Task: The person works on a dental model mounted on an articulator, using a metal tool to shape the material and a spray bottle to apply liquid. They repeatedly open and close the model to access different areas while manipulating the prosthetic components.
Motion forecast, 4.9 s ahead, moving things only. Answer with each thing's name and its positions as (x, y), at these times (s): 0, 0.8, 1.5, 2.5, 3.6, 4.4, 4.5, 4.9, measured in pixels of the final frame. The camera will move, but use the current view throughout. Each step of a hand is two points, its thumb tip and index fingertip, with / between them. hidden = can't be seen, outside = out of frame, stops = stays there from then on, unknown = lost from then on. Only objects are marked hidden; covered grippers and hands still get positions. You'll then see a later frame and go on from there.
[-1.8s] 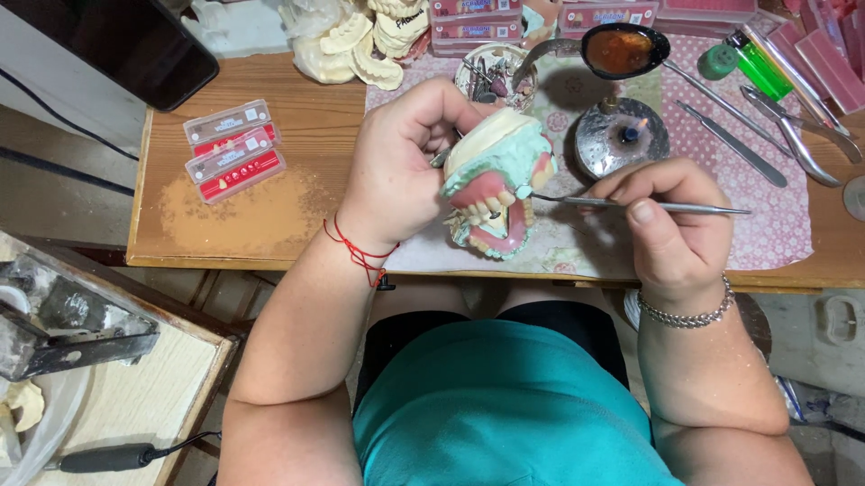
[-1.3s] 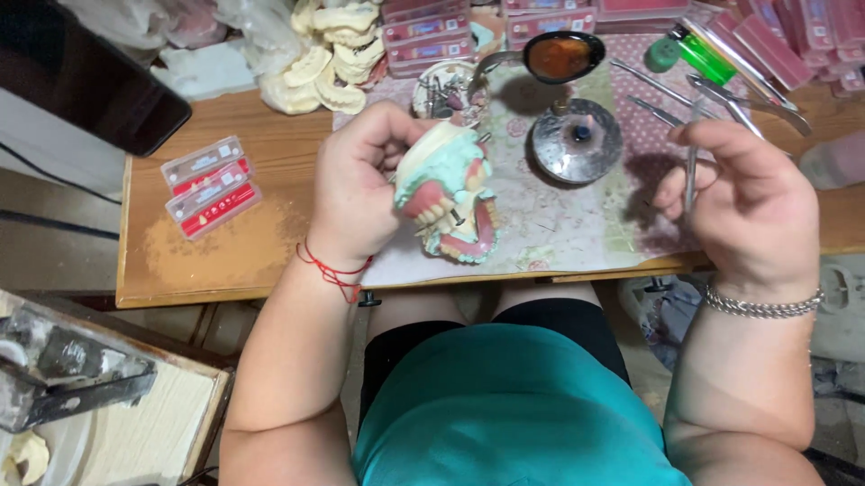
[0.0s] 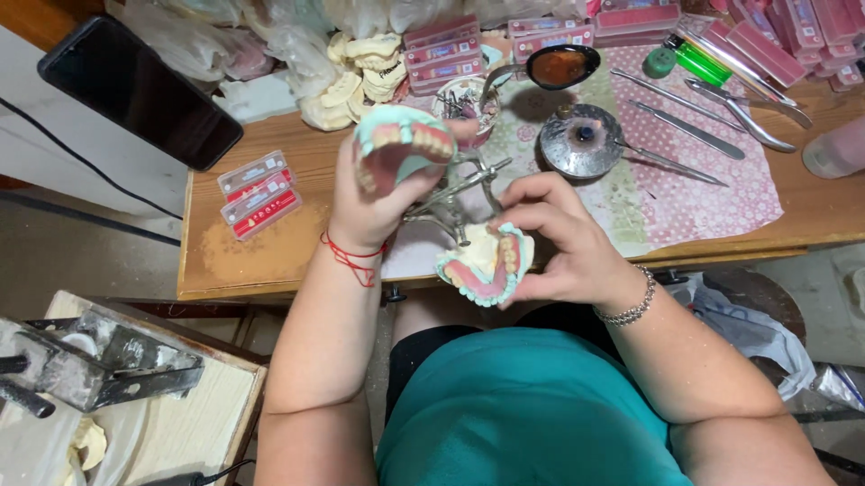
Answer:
dental model on articulator: (446, 203) (484, 231) (480, 227) (515, 216) (504, 186) (501, 213) (500, 213) (495, 208)
translucent plastic torch bottle: (837, 150) (837, 150) (837, 150) (837, 150) (600, 242) outside outside (859, 148)
left hand: (454, 174)/(450, 143) (468, 243)/(504, 158) (487, 196)/(510, 160) (508, 267)/(496, 160) (513, 222)/(465, 142) (504, 261)/(471, 161) (499, 261)/(468, 162) (496, 253)/(465, 164)
right hand: (497, 301)/(497, 222) (483, 294)/(513, 236) (486, 286)/(508, 232) (859, 154)/outside (588, 276)/(632, 202) (857, 168)/outside outside (731, 135)/(724, 130)

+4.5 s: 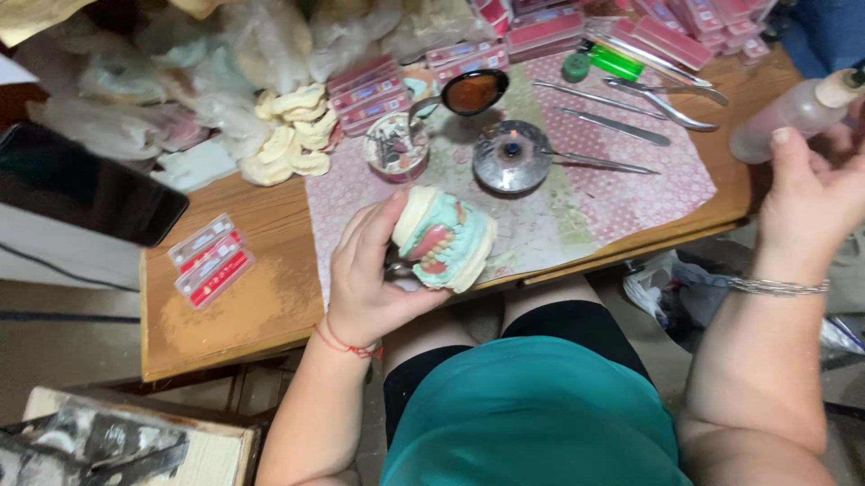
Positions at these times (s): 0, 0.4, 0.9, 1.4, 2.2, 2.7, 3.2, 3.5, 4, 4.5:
dental model on articulator: (442, 239) (440, 234) (444, 228) (448, 221) stops
long metal wax spatula: (600, 100) (600, 100) (640, 86) (589, 223) (589, 235) (584, 236) (589, 237) (588, 237) (584, 244) (579, 248)
translucent plastic torch bottle: (791, 119) (694, 131) stops
left hand: (453, 284)/(399, 197) (451, 276)/(400, 198) (459, 268)/(401, 193) (468, 265)/(413, 193) (467, 262)/(421, 196) stops
right hand: (791, 130)/(840, 109) (654, 122)/(646, 119) (656, 122)/(646, 96) (516, 217)/(534, 211) (515, 220)/(532, 220) (513, 221)/(529, 222) (514, 224)/(532, 224) (515, 222)/(531, 223) (513, 229)/(527, 231) (507, 230)/(526, 231)

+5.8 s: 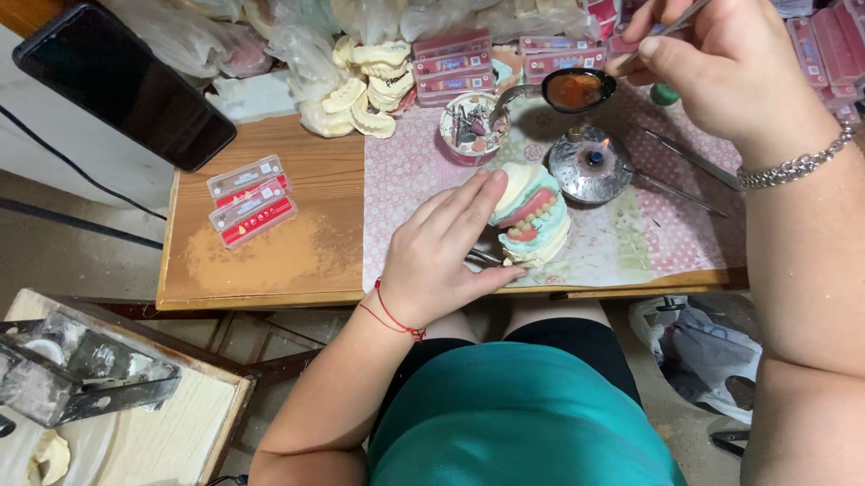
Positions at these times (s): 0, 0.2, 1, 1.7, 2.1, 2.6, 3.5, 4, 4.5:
dental model on articulator: (527, 216) (525, 216) (520, 214) (512, 267) (511, 272) (499, 268) (509, 262) (503, 261) (495, 258)
long metal wax spatula: (680, 20) (681, 27) (687, 118) (671, 126) stops
left hand: (527, 262)/(500, 183) (528, 263)/(500, 182) (512, 258)/(487, 181) (502, 321)/(484, 219) (501, 304)/(493, 220) (487, 300)/(485, 214) (466, 293)/(504, 209) (468, 241)/(491, 192) (459, 241)/(486, 195)
right hand: (647, 44)/(671, 25) (652, 45)/(669, 29) (725, 135)/(709, 118) (542, 336)/(544, 220) (520, 340)/(559, 217) (508, 339)/(545, 221) (527, 320)/(537, 219) (522, 331)/(538, 209) (526, 240)/(510, 177)

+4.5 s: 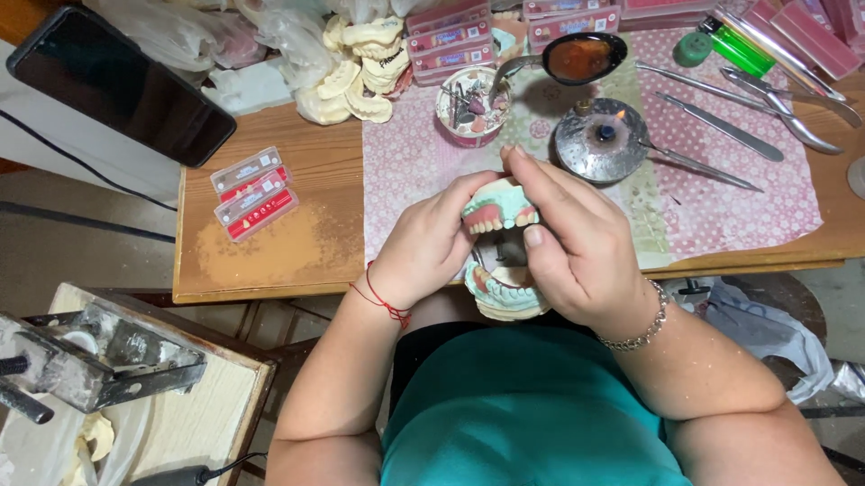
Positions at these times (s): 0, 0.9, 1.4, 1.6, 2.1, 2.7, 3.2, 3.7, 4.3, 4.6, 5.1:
dental model on articulator: (503, 246) (500, 245) (501, 245) (501, 244) (499, 244) (499, 245) (501, 244) (509, 249) (521, 272) (516, 272) (513, 274)
left hand: (468, 226)/(494, 178) (475, 228)/(491, 177) (475, 228)/(492, 177) (475, 228)/(492, 176) (473, 227)/(492, 177) (472, 227)/(492, 177) (471, 229)/(492, 176) (457, 245)/(492, 176) (516, 328)/(517, 200) (517, 314)/(517, 203) (520, 309)/(518, 207)
right hand: (532, 229)/(515, 158) (525, 223)/(506, 169) (526, 220)/(505, 172) (526, 219)/(505, 173) (527, 218)/(506, 173) (527, 218)/(505, 174) (529, 230)/(513, 161) (530, 339)/(543, 182) (512, 336)/(550, 212) stops

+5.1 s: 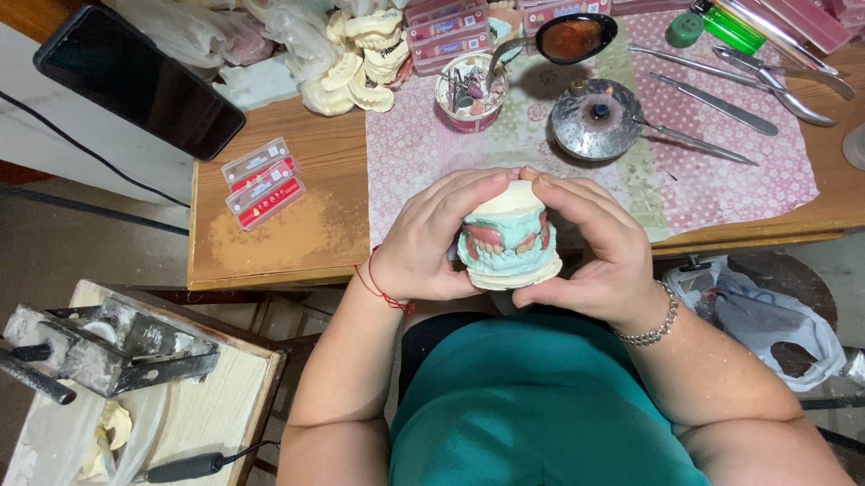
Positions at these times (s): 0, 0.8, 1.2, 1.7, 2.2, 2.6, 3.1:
dental model on articulator: (507, 235) (506, 232) (502, 216) (455, 191) (392, 167) (387, 177) (387, 177)
left hand: (518, 278)/(512, 177) (517, 269)/(508, 175) (507, 257)/(487, 161) (448, 213)/(448, 153) (400, 213)/(394, 130) (566, 357)/(503, 224) (388, 357)/(376, 274)
right hand: (508, 303)/(541, 185) (504, 298)/(537, 184) (499, 273)/(540, 167) (446, 241)/(461, 135) (415, 221)/(420, 126) (576, 320)/(590, 215) outside

